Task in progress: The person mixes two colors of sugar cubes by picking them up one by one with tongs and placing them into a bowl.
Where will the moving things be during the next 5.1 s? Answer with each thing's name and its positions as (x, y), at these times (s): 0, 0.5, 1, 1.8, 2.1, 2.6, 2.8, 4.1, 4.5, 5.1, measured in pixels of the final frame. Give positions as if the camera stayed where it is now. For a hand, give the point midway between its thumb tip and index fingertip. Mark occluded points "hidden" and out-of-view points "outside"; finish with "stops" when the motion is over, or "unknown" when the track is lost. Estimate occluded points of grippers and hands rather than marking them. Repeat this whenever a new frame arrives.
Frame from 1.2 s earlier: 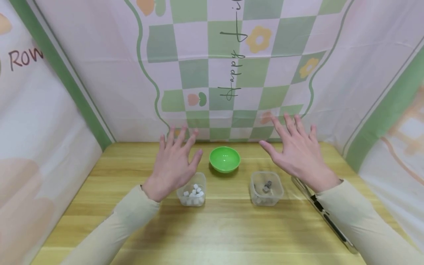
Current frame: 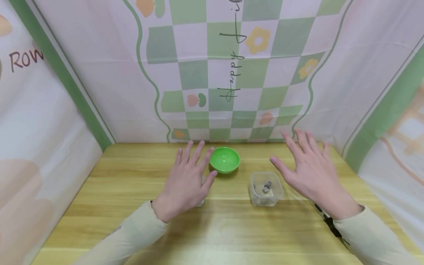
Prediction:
metal tongs with black grips: (326, 217) (326, 217) (326, 217) (326, 217) (326, 217) (326, 217) (326, 217) (326, 211) stops
left hand: (223, 160) (229, 166) (234, 170) (243, 175) (246, 176) (252, 180) (255, 182) (263, 187) (266, 187) (269, 191)
right hand: (287, 145) (292, 152) (298, 159) (309, 168) (313, 172) (324, 184) (326, 188) (336, 217) (337, 220) (332, 220)

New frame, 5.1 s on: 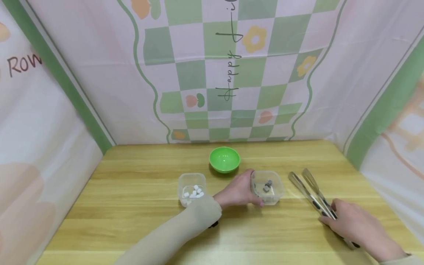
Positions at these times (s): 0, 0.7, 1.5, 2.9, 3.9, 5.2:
metal tongs with black grips: (323, 206) (322, 198) (330, 187) (346, 179) (351, 176) (329, 162)
right hand: (333, 218) (336, 207) (348, 189) (343, 175) (346, 174) (324, 161)

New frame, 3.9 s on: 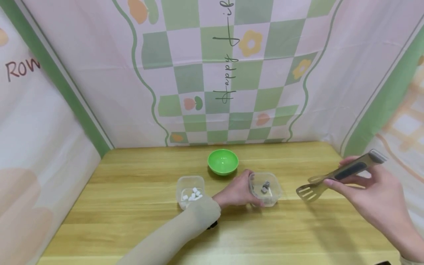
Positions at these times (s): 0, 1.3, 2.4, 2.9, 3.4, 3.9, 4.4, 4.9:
metal tongs with black grips: (342, 174) (320, 161) (280, 161) (270, 167) (267, 167) (264, 169) stops
clear plastic container of gray sugar cubes: (264, 189) (258, 190) (250, 193) stops
left hand: (268, 190) (262, 190) (255, 192) stops
right hand: (343, 174) (321, 161) (283, 163) (274, 168) (271, 168) (268, 171) stops

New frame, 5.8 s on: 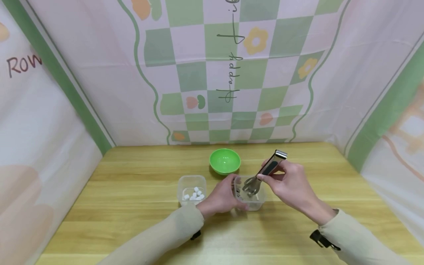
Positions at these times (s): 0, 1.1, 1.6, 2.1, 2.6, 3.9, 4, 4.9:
metal tongs with black grips: (266, 171) (260, 171) (261, 170) (263, 172) (263, 172) (278, 147) (276, 144) (248, 137)
gray sugar cube: hidden hidden hidden hidden hidden (251, 169) (248, 166) (232, 158)
right hand: (269, 172) (264, 173) (264, 172) (267, 174) (268, 174) (280, 146) (279, 143) (253, 135)

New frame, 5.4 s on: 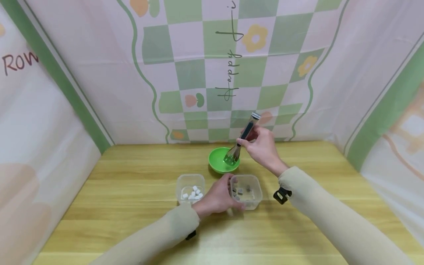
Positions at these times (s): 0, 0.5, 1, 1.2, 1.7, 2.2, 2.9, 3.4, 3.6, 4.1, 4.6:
metal tongs with black grips: (242, 138) (254, 136) (268, 151) (266, 159) (258, 168) (256, 169) (254, 169) (257, 167) (261, 163) (265, 145) (249, 138)
gray sugar cube: hidden hidden hidden hidden hidden hidden hidden hidden (245, 186) (242, 169) (232, 160)
right hand: (248, 137) (259, 135) (272, 150) (270, 158) (264, 167) (262, 168) (259, 168) (262, 167) (266, 163) (269, 144) (253, 136)

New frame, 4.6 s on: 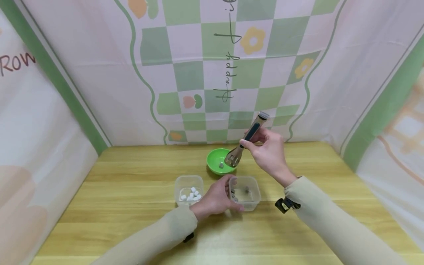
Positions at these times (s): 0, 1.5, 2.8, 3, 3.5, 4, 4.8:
metal tongs with black grips: (247, 139) (248, 138) (257, 166) (253, 167) (249, 168) (252, 168) (249, 168)
gray sugar cube: (230, 161) (225, 170) stops
right hand: (251, 137) (254, 135) (262, 165) (259, 167) (254, 167) (258, 168) (254, 168)

